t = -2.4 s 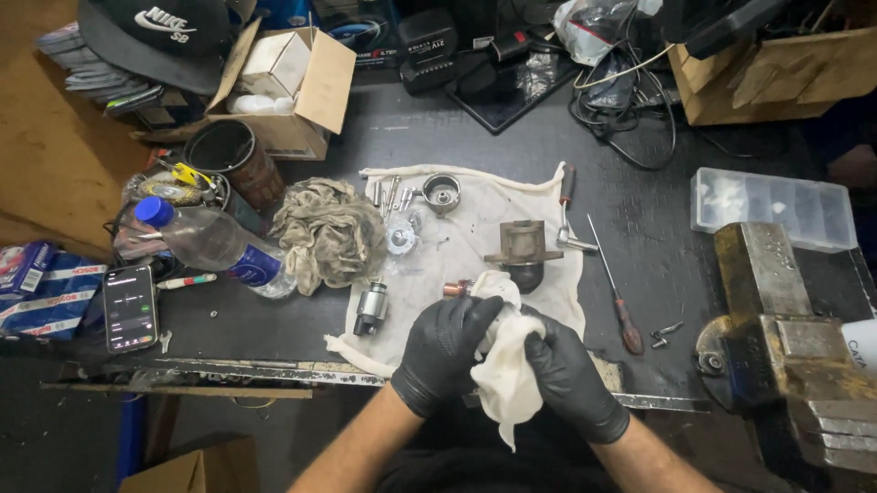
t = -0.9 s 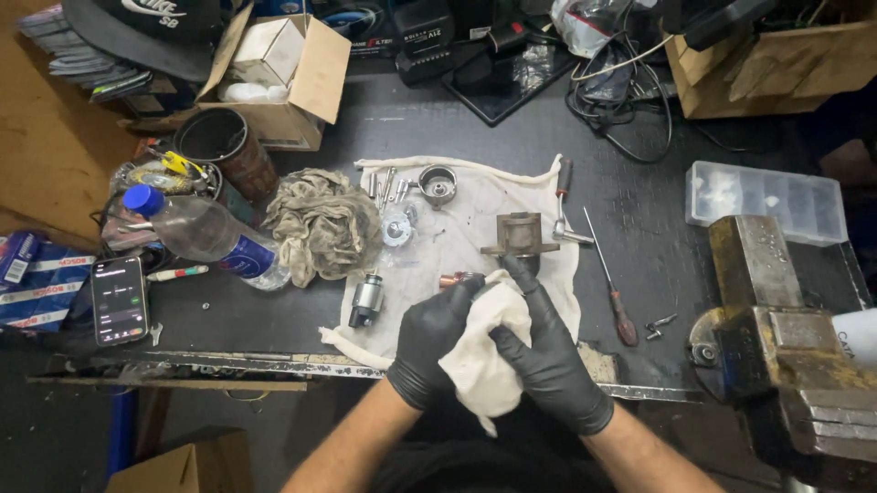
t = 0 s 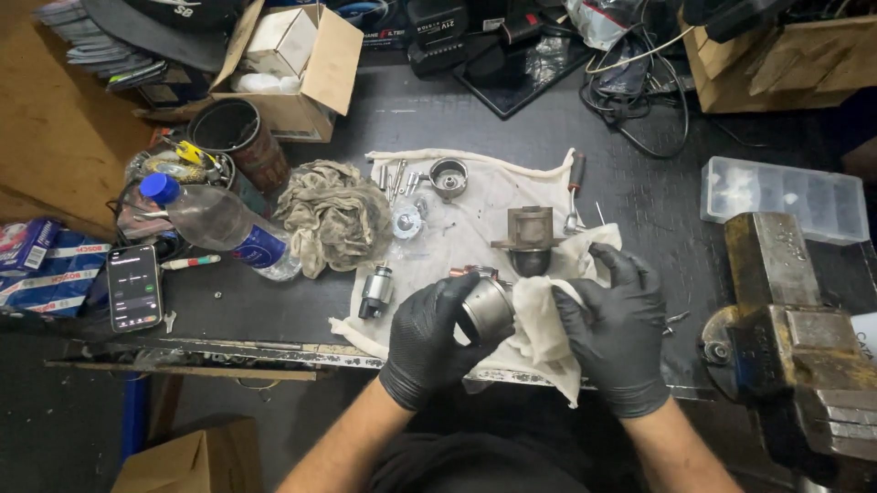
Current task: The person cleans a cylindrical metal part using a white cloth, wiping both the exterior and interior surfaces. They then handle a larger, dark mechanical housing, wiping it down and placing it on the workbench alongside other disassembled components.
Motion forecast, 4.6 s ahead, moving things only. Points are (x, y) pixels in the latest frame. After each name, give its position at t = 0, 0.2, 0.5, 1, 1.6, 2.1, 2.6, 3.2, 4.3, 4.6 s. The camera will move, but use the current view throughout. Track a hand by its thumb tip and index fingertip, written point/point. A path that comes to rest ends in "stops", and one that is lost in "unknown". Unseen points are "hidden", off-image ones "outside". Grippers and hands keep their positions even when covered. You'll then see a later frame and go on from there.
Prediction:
cylindrical metal housing: (484, 312) (495, 323) (488, 324) (491, 326) (497, 345) (506, 357) (524, 353) (523, 348) (529, 342) (532, 349)
white wiping cloth: (551, 318) (556, 305) (522, 316) (518, 311) (518, 334) (531, 357) (547, 357) (554, 331) (564, 326) (560, 341)
left hand: (513, 328)/(480, 269) (528, 352)/(495, 281) (515, 345)/(485, 288) (509, 339)/(487, 288) (526, 360)/(501, 322) (540, 383)/(498, 342) (550, 375)/(510, 339) (551, 378)/(509, 340) (559, 374)/(537, 308) (559, 384)/(542, 322)
right hand: (557, 289)/(568, 289) (549, 277)/(574, 308) (525, 331)/(523, 340) (514, 340)/(503, 300) (515, 335)/(504, 309) (523, 345)/(501, 336) (537, 324)/(557, 352) (583, 332)/(565, 312) (574, 344)/(568, 319) (577, 347)/(559, 325)

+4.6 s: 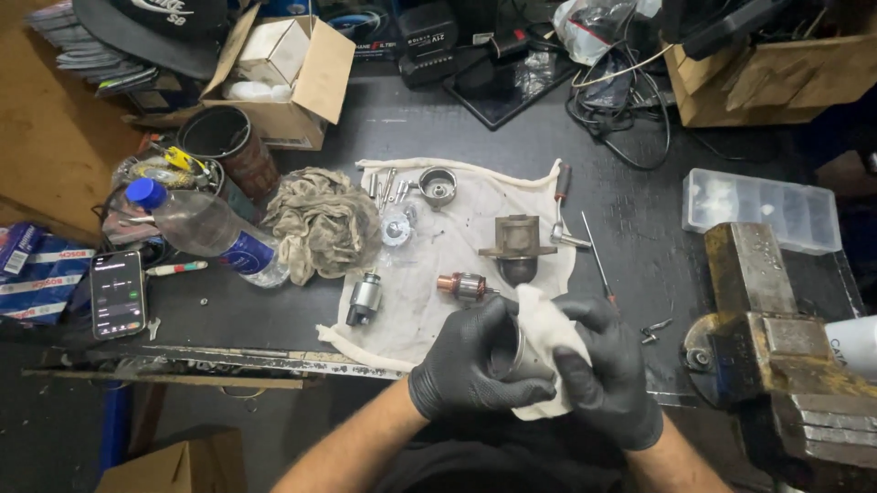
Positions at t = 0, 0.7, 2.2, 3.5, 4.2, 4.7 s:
cylindrical metal housing: (519, 353) (495, 357) (747, 394) outside outside outside
white wiping cloth: (547, 345) (529, 352) (691, 406) outside outside outside
left hand: (546, 387)/(530, 327) (523, 397)/(505, 336) (802, 470)/(800, 389) outside outside outside
right hand: (563, 351)/(547, 329) (531, 359)/(544, 367) (700, 426)/(697, 413) outside outside outside

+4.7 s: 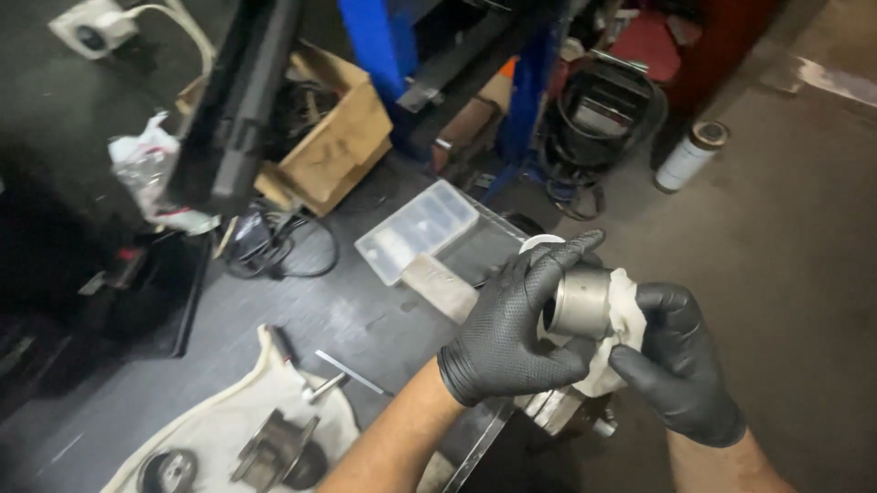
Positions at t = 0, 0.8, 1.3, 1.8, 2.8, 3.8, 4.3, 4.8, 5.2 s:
cylindrical metal housing: (578, 303) outside outside outside outside outside outside outside outside
white wiping cloth: (617, 331) outside outside outside outside outside outside outside outside
left hand: (576, 348)/(599, 237) outside/(152, 491) outside outside outside outside outside outside outside
right hand: (619, 353)/(636, 307) outside/(322, 440) outside outside/(228, 432) outside outside outside outside outside

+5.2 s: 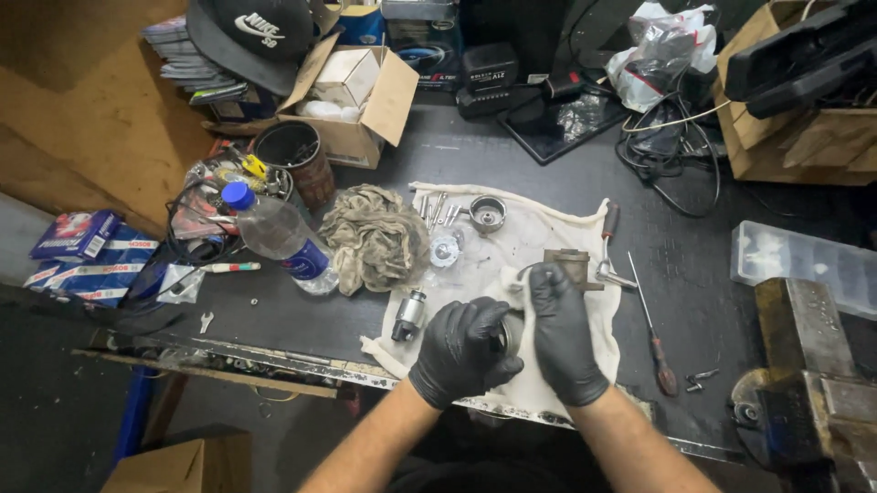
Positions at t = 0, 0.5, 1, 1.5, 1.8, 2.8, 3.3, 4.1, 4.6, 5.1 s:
cylindrical metal housing: (503, 336) (518, 306) (489, 288) (513, 308) (503, 316) (477, 314) (468, 312) (431, 336) (386, 284) (428, 293)
white wiping cloth: (525, 322) (524, 353) (529, 344) (535, 342) (532, 343) (510, 337) (485, 301) (441, 331) (470, 310) (463, 319)
left hand: (521, 359)/(504, 301) (531, 336)/(506, 271) (506, 311)/(476, 258) (524, 345)/(499, 275) (516, 354)/(489, 284) (494, 330)/(479, 281) (488, 343)/(469, 302) (423, 293)/(442, 318) (368, 280)/(384, 279) (451, 312)/(412, 266)
right hand: (533, 263)/(521, 273) (524, 278)/(521, 254) (542, 324)/(521, 272) (503, 340)/(498, 292) (498, 346)/(519, 314) (504, 307)/(494, 267) (500, 275)/(463, 272) (432, 348)/(425, 281) (468, 279)/(486, 255) (467, 305)/(465, 280)

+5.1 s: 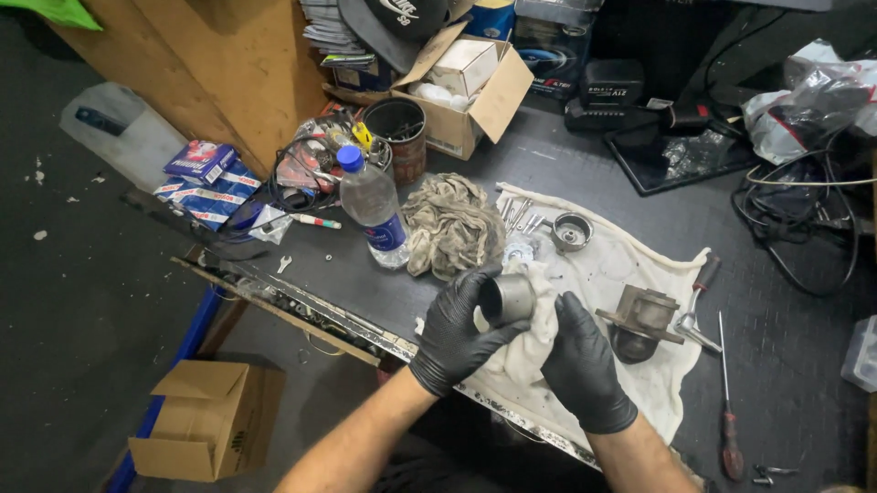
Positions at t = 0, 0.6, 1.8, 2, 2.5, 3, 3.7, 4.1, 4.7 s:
cylindrical metal housing: (508, 299) (507, 300) (514, 306) (514, 308) (514, 334) (517, 314) (504, 341) (522, 354) (525, 322)
white wiping cloth: (532, 333) (524, 337) (538, 340) (537, 338) (535, 324) (536, 350) (511, 322) (558, 322) (544, 333)
left hand: (527, 324)/(498, 268) (510, 322)/(498, 274) (538, 335)/(510, 272) (531, 336)/(509, 277) (515, 333)/(521, 292) (529, 343)/(514, 287) (528, 363)/(518, 320) (552, 375)/(544, 322) (547, 352)/(530, 282)
right hand: (539, 321)/(543, 295) (509, 314)/(503, 292) (527, 325)/(533, 285) (527, 337)/(516, 301) (521, 300)/(527, 297) (536, 334)/(521, 325) (527, 311)/(512, 300) (536, 284)/(525, 277) (552, 325)/(557, 295)

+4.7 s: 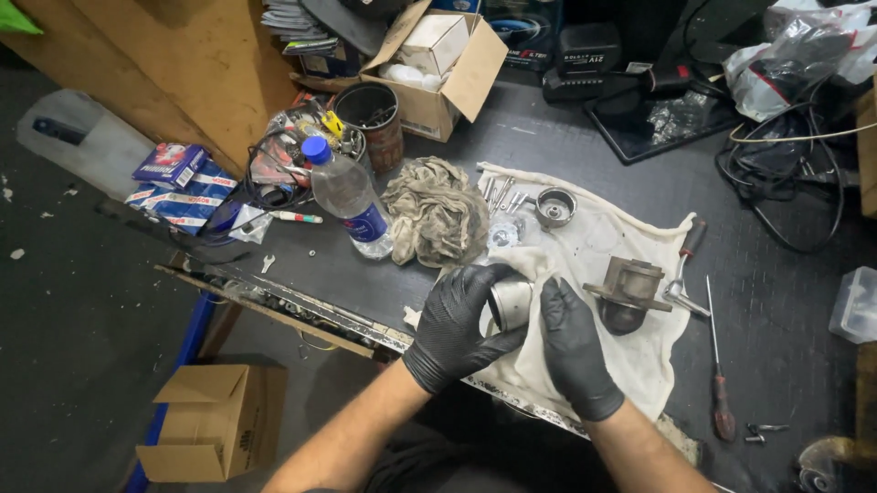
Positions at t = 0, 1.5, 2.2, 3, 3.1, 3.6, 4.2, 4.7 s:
cylindrical metal housing: (510, 304) (543, 334) (533, 340) (530, 334) (535, 341) (506, 311) (528, 354) (520, 297)
white wiping cloth: (534, 312) (553, 326) (542, 314) (541, 359) (544, 361) (512, 326) (554, 352) (545, 329)
left hand: (534, 333)/(513, 263) (552, 355)/(541, 310) (552, 364)/(523, 311) (539, 334)/(520, 314) (544, 345)/(528, 317) (520, 299)/(491, 287) (534, 364)/(533, 333) (540, 332)/(505, 258)
right hand: (542, 303)/(545, 273) (547, 284)/(530, 286) (543, 270)/(538, 296) (547, 284)/(534, 279) (541, 277)/(528, 277) (526, 292)/(513, 270) (549, 278)/(533, 275) (557, 268)/(533, 255)

